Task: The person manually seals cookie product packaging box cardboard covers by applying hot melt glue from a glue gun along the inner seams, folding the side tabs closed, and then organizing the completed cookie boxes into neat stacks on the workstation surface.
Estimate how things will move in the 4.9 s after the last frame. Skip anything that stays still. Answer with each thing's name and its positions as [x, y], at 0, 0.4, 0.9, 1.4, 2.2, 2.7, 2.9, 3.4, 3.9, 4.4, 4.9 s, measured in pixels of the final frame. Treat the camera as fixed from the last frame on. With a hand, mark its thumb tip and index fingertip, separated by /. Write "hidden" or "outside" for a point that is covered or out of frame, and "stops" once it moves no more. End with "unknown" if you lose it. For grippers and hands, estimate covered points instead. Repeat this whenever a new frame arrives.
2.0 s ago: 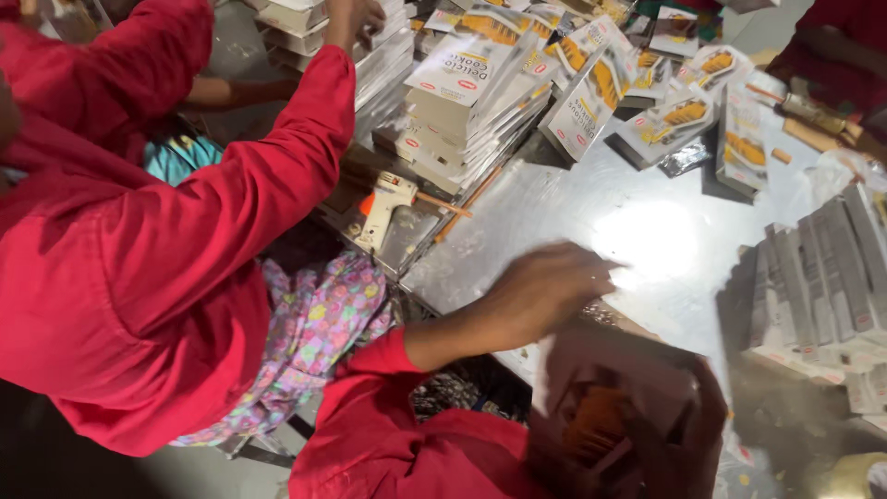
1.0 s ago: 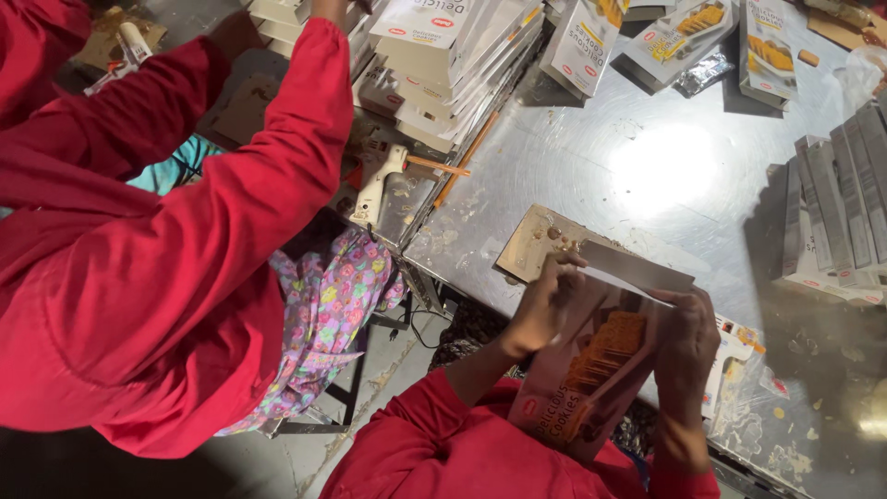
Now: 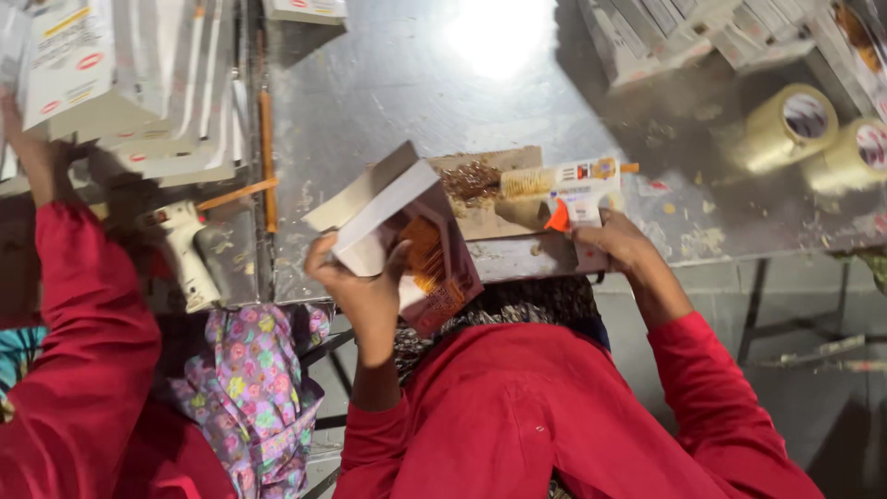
white hot glue gun: [575, 191] [588, 201] [535, 218] [518, 218] [548, 208] [564, 193] stops
Delicious Cookies box: [405, 243] [431, 283] [441, 291] [442, 292] [439, 280] [434, 277] [435, 279] [470, 288] [472, 306] [472, 304] [505, 231]
left hand: [410, 247]/[331, 237] [429, 249]/[373, 226] [441, 250]/[398, 225] [442, 253]/[399, 224] [444, 251]/[397, 224] [438, 250]/[391, 224] [433, 248]/[371, 223] [423, 240]/[406, 225] [429, 248]/[412, 204] [435, 248]/[402, 206] [492, 223]/[451, 182]
right hand: [573, 231]/[577, 213] [572, 256]/[570, 224] [531, 275]/[528, 256] [517, 273]/[509, 239] [538, 259]/[538, 224] [550, 243]/[559, 215] [570, 212]/[578, 204] [494, 220]/[500, 198] [495, 251]/[464, 206] [490, 241]/[483, 214] [629, 213]/[657, 197]

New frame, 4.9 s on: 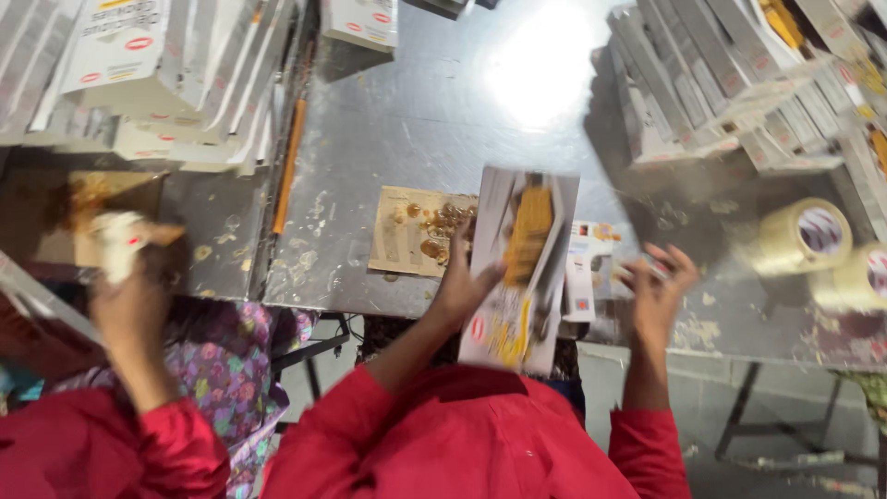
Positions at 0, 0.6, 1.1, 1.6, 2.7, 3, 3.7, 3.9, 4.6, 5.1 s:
white hot glue gun: [588, 252] [588, 252] [588, 252] [588, 252] [588, 252] [588, 252] [628, 271] [606, 283] [567, 279] [598, 274]
Delicious Cookies box: [518, 270] [581, 97] [577, 108] hidden hidden hidden hidden hidden hidden hidden
Delicious Cookies box: [127, 49] [127, 49] [126, 14] [238, 149] [493, 348] [497, 339] [444, 331] [459, 330] [470, 333] [468, 325]
left hand: [507, 262]/[471, 216] [589, 102]/[573, 59] [101, 111]/[65, 59] [179, 134]/[173, 152] [429, 256]/[431, 246] [474, 289]/[435, 252] [445, 297]/[403, 270] [461, 293]/[423, 261] [478, 291]/[441, 257] [480, 293]/[442, 256]
right hand: [643, 267]/[672, 254] [667, 296]/[685, 286] [660, 293]/[676, 281] [559, 286]/[597, 240] [534, 255]/[509, 256] [564, 253]/[538, 237] [598, 313]/[596, 278] [583, 332]/[582, 287] [554, 335]/[546, 312] [577, 324]/[577, 293]

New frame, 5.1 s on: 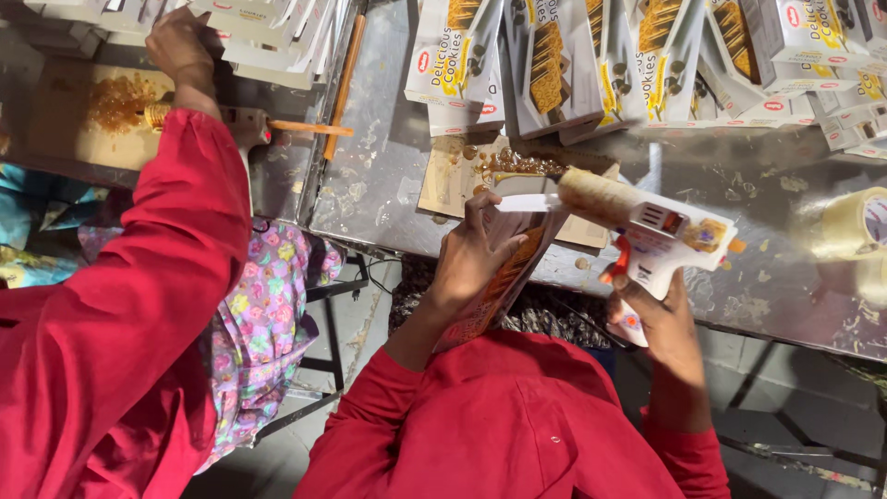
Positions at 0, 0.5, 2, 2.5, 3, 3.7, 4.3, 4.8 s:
white hot glue gun: [654, 231] [647, 232] [614, 198] stops
Delicious Cookies box: [502, 270] [495, 269] [545, 313] [544, 317] [553, 306] [758, 279] [769, 230] [780, 230]
Delicious Cookies box: [455, 44] [455, 44] [455, 44] [455, 44] [455, 44] [455, 44] outside outside
left hand: [520, 238]/[488, 194] [518, 235]/[483, 191] [516, 245]/[500, 196] [519, 266]/[553, 231] [533, 256]/[506, 230] [510, 216]/[491, 164] [358, 90]/[346, 51] outside
right hand: [619, 283]/[623, 252] [616, 290]/[626, 260] [580, 255]/[630, 207] [591, 273]/[609, 210] [594, 268]/[615, 227] [769, 303]/[834, 274] [741, 276]/[772, 255] [661, 250]/[671, 218]

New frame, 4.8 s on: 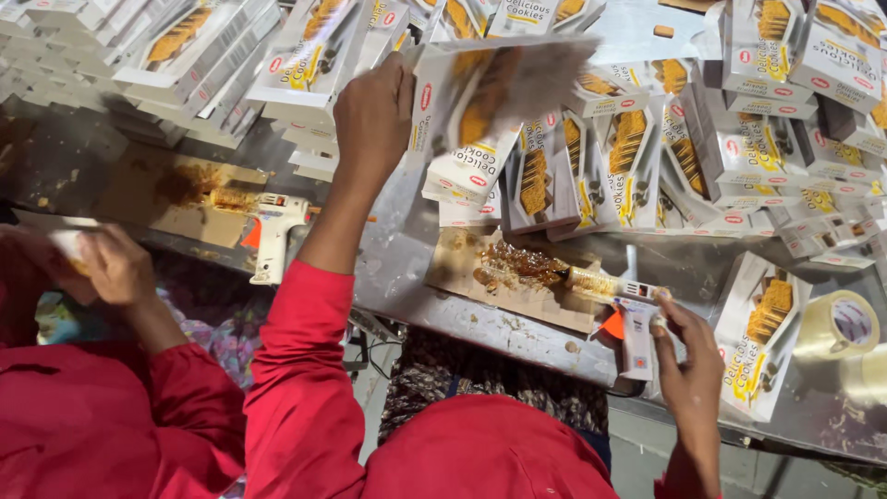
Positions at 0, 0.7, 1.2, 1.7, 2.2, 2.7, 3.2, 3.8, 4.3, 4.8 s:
Delicious Cookies box: [755, 333] [755, 333] [758, 298] [745, 312] [745, 283] [745, 283] [745, 283] [745, 283] [737, 298] [724, 283]
Delicious Cookies box: [492, 94] [446, 32] [444, 6] stops
stack of cookie boxes: [510, 169] [510, 169] [510, 169] [530, 134] [532, 125] [533, 111] [533, 96] [636, 77] stops
left hand: [403, 76]/[405, 76] [439, 83]/[440, 89] [429, 110]/[444, 126] [467, 113]/[455, 116] [475, 114]/[453, 111] [458, 119]/[477, 131] [484, 92]/[498, 107] [578, 76]/[578, 85] [529, 187]/[530, 137] [511, 171]/[507, 126]
right hand: [656, 329]/[664, 300] [685, 367]/[688, 348] [717, 369]/[720, 363] [708, 380]/[714, 374] [634, 184]/[663, 157] [582, 143]/[595, 121] [560, 144]/[559, 151] [677, 124]/[663, 122] [713, 328]/[714, 315] [690, 314]/[691, 302]

